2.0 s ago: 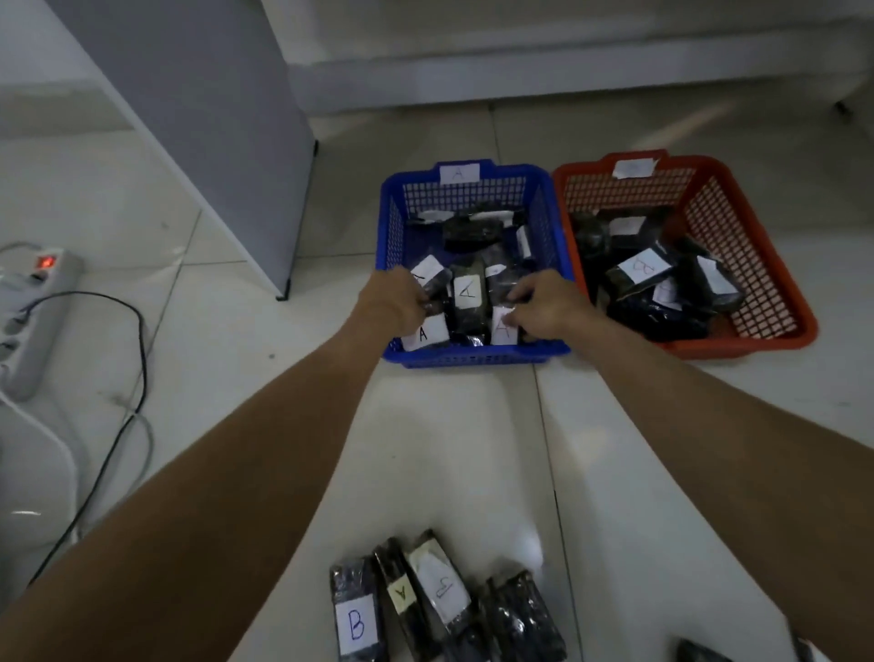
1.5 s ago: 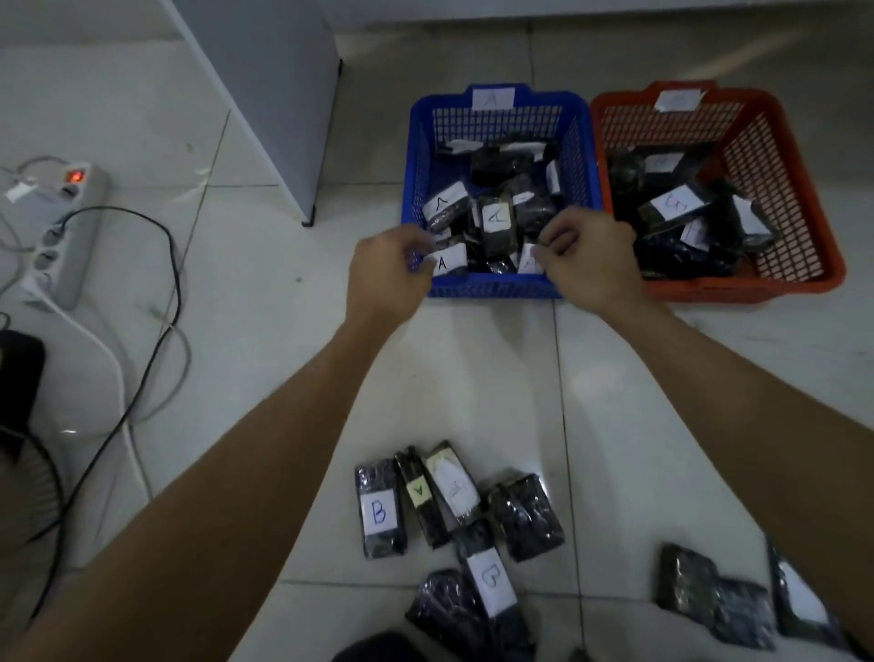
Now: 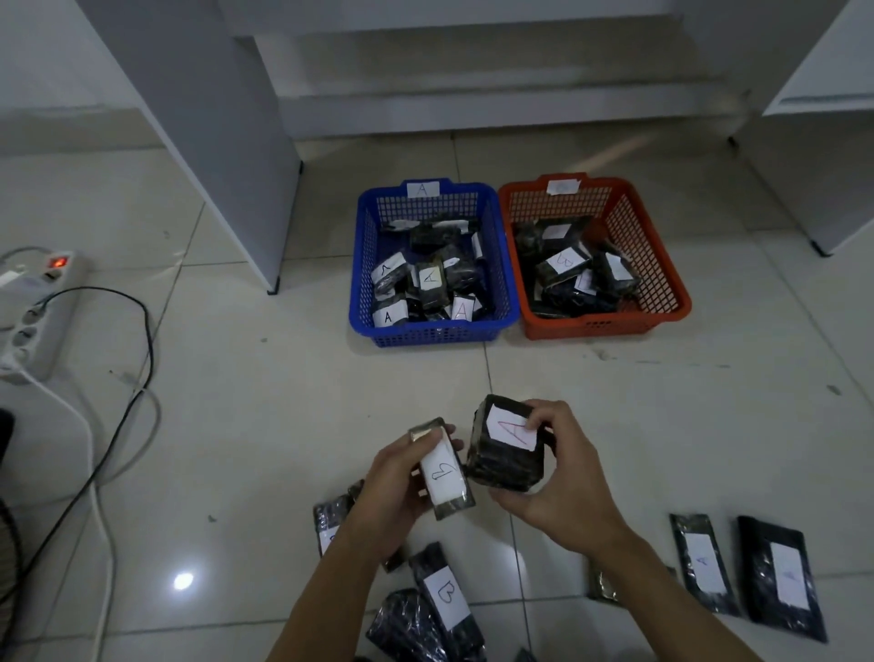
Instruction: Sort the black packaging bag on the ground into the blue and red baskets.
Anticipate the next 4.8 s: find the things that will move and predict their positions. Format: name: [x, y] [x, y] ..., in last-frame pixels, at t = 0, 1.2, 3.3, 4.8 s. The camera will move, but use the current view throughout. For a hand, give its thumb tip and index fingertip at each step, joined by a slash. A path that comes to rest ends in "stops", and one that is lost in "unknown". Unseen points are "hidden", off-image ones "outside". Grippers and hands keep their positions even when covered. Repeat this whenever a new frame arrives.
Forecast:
black and cream bag with B label: [441, 470] [421, 442] [606, 229] [606, 229]
thick black bag with A label: [507, 442] [425, 262] [396, 227] [396, 227]
shiny black bag with blue B label: [332, 525] [332, 525] [332, 525] [441, 445]
long black bag with B label: [445, 598] [445, 598] [445, 598] [500, 441]
left hand: [441, 434]/[457, 431] [398, 416]/[402, 416] [396, 436]/[392, 427] [445, 490]/[430, 444]
right hand: [492, 490]/[522, 427] [425, 256]/[437, 273] [567, 290]/[557, 289] [499, 496]/[500, 451]

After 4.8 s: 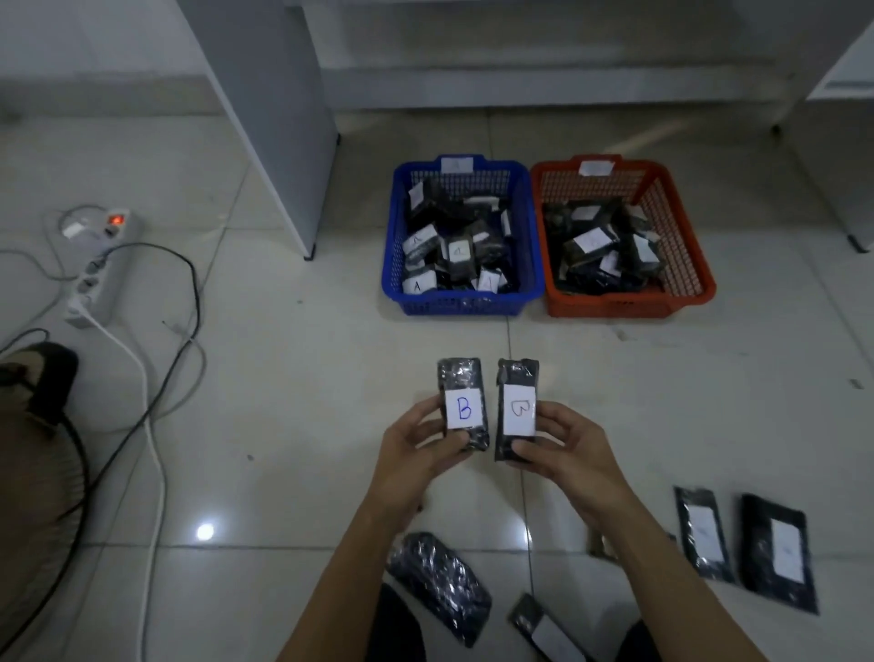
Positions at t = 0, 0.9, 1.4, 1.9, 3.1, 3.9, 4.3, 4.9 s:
shiny black bag with blue B label: [463, 404] [598, 196] [585, 208] [563, 206] stops
long black bag with B label: [518, 408] [644, 207] [669, 230] hidden hidden hidden hidden hidden
narrow flat black bag with A label: [703, 532] [703, 532] [703, 532] [703, 532] [659, 404] [438, 254] [433, 266] [437, 276]
wide flat black bag with A label: [778, 551] [778, 551] [778, 551] [778, 551] [748, 444] [483, 246] [471, 266] [473, 264]
left hand: [466, 440]/[454, 400] [600, 209]/[599, 206] [603, 209]/[593, 210] [671, 448]/[661, 433] [679, 419]/[670, 408] [428, 267]/[426, 268] [419, 276]/[415, 277] [418, 427]/[397, 427]
right hand: [515, 450]/[518, 411] [651, 215]/[654, 214] [672, 239]/[674, 232] [748, 429]/[746, 427] [773, 454]/[755, 438] [483, 253]/[488, 246] [477, 271]/[492, 269] [524, 416]/[534, 427]

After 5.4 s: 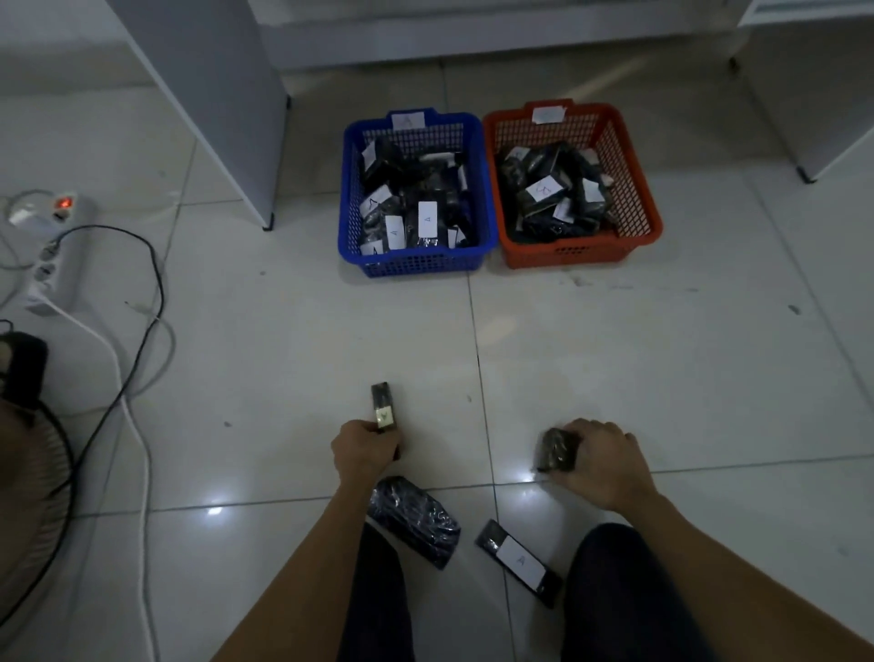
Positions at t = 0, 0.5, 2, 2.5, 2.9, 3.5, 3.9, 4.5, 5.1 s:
slim black bag with yellow A label: [385, 415] [462, 387] [369, 224] [361, 228] stops
small olive-black bag with A label: [557, 450] [520, 397] [414, 220] [401, 232] stops
small square black bag with A label: [611, 480] [611, 480] [611, 480] [611, 480] [611, 484] [559, 411] [542, 387] [455, 234] [436, 233]
long black bag with white A label: [520, 562] [520, 562] [520, 562] [520, 562] [526, 583] [496, 413] [474, 397] [384, 204] [377, 220]
left hand: [401, 439]/[397, 438] [471, 413]/[471, 399] [364, 229]/[348, 223] [435, 376]/[430, 385] [503, 590]/[530, 558] [499, 408]/[517, 406] [475, 412]/[493, 393] [372, 215]/[370, 201] [361, 216]/[359, 222]
right hand: [544, 475]/[558, 436] [524, 370]/[477, 406] [420, 218]/[434, 231] [538, 325]/[540, 344] [619, 523]/[610, 472] [584, 415]/[566, 412] [552, 400]/[541, 384] [458, 239]/[471, 228] [438, 244]/[445, 241]

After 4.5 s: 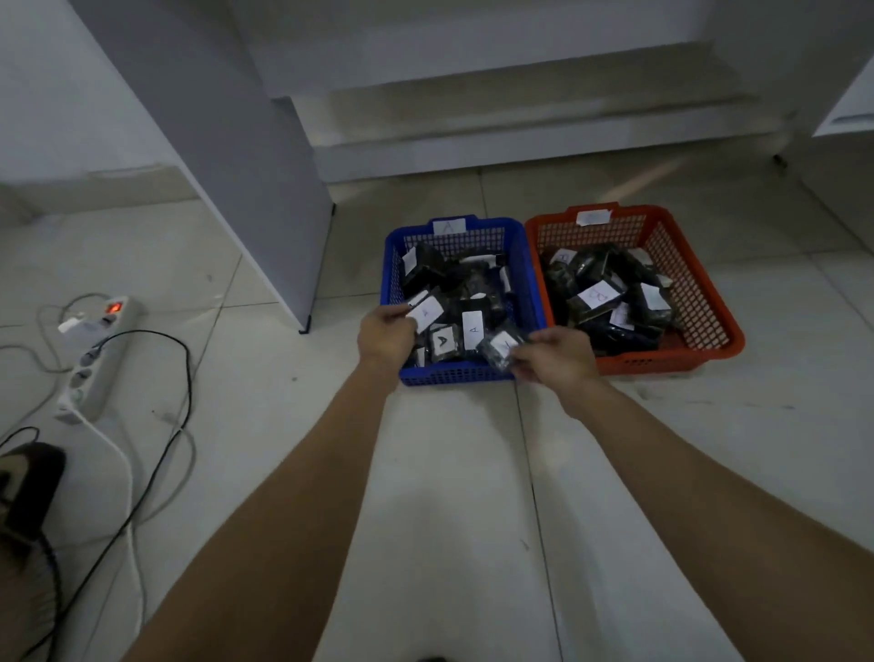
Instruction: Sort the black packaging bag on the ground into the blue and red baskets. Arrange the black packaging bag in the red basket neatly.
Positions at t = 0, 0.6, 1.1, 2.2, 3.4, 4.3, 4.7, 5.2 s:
small square black bag with A label: [503, 347] [480, 343] stops
long black bag with white A label: [425, 314] [416, 328] stops
large shiny black bag with B label: outside outside outside [557, 623] [638, 294] stops
left hand: [413, 328]/[411, 312] [401, 328]/[398, 333] [436, 587]/[444, 586] [526, 566]/[523, 562] [593, 350]/[583, 370] [583, 324]/[586, 334] [567, 263]/[563, 280] [556, 254]/[559, 245]
right hand: [509, 355]/[523, 343] [485, 359]/[493, 355] outside outside/[543, 635] [716, 342]/[728, 331] [756, 324]/[763, 334] [726, 252]/[748, 268] [646, 242]/[649, 247]

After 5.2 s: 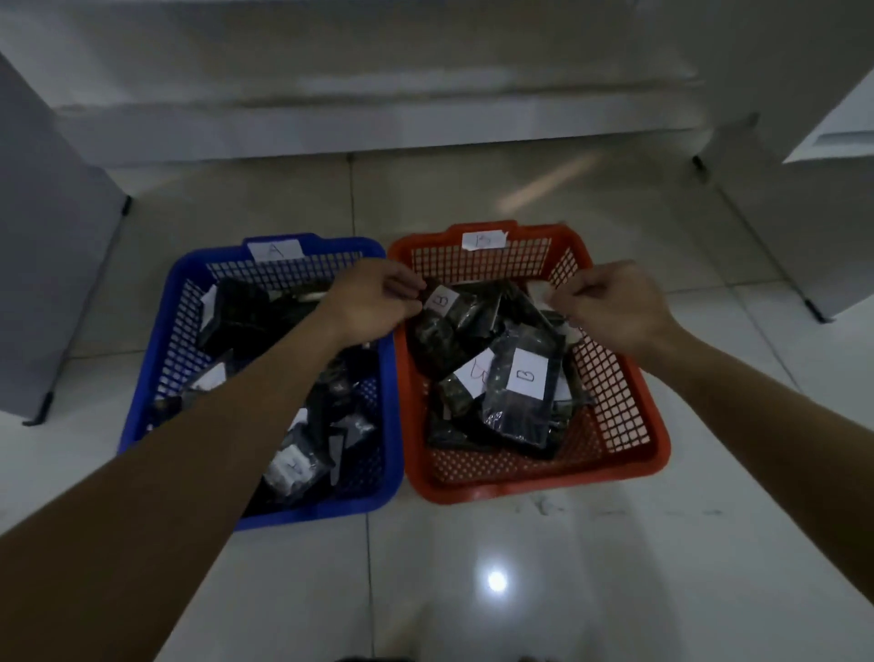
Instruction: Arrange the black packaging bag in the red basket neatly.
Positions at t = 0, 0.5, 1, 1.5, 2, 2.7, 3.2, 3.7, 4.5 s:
shiny black bag with blue B label: [441, 300] [441, 300] [441, 300] [441, 300] [441, 300] [441, 300] [479, 295] [479, 303] [365, 292]
long black bag with B label: hidden hidden [553, 355] [574, 365] [568, 369] [557, 367] [570, 376] stops
wide flat black bag with B label: hidden hidden [473, 397] [473, 397] [473, 397] [460, 426] stops
small black bag with faint B label: hidden hidden [507, 323] [507, 323] [517, 296] [509, 328] [499, 327] [525, 310] [452, 298]
small narrow black bag with B label: hidden [476, 313] [485, 325] [491, 337] [474, 323] [496, 324] stops
left hand: [421, 308]/[426, 292] [459, 306]/[464, 276] [490, 375]/[485, 334] [488, 358]/[475, 289] [452, 294]/[455, 279] [424, 415]/[413, 393] [464, 296]/[466, 267] [465, 323]/[462, 296] [360, 305]/[369, 306]
right hand: [545, 295]/[549, 301] [501, 314]/[495, 300] [542, 365]/[506, 335] [548, 374]/[526, 362] [506, 308]/[499, 273] [594, 410]/[594, 388] [502, 358]/[487, 309] [526, 321]/[529, 293] [466, 300]/[468, 291]

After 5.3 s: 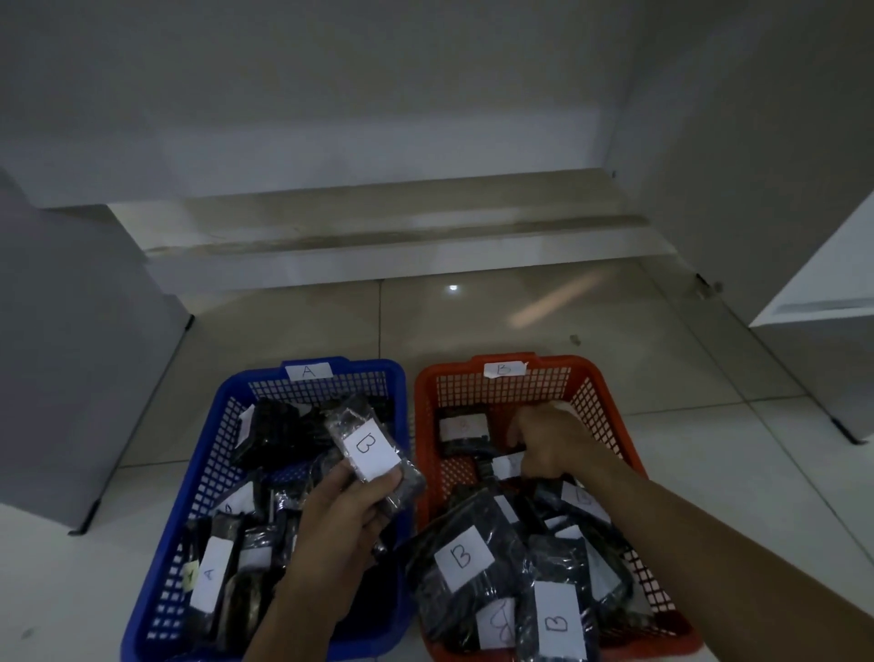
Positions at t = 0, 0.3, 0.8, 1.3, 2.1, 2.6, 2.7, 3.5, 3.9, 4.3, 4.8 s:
black and cream bag with B label: [563, 408] [563, 408] [563, 408] [543, 411] [514, 402] stops
shiny black bag with blue B label: [373, 453] [362, 455] [385, 455] [402, 451] [393, 447] [402, 457] [404, 460] [404, 457] [430, 450] [523, 383] [566, 433]
small narrow black bag with B label: [507, 465] [487, 454] [476, 466] [483, 467] [483, 467] [483, 467] [483, 467] [483, 467] [483, 467] [483, 467] hidden
small black bag with white label: [581, 470] [581, 470] [581, 470] [581, 470] [582, 469] [583, 468] [586, 476] [525, 425] [519, 432] stops
left hand: [401, 478]/[398, 453] [391, 481]/[385, 455] [412, 480]/[407, 454] [429, 475]/[421, 447] [416, 473]/[410, 446] [426, 486]/[424, 454] [429, 491]/[425, 456] [428, 484]/[420, 450] [446, 480]/[446, 451] [531, 411]/[518, 393] [568, 480]/[549, 453]
right hand: [511, 474]/[510, 447] [497, 477]/[491, 435] [498, 461]/[505, 440] [540, 417]/[549, 422] [537, 395]/[539, 399] [568, 460]/[574, 442] [564, 454]/[570, 433] [524, 453]/[518, 410] [525, 451]/[512, 426] [544, 377]/[536, 328] [575, 434]/[573, 382]

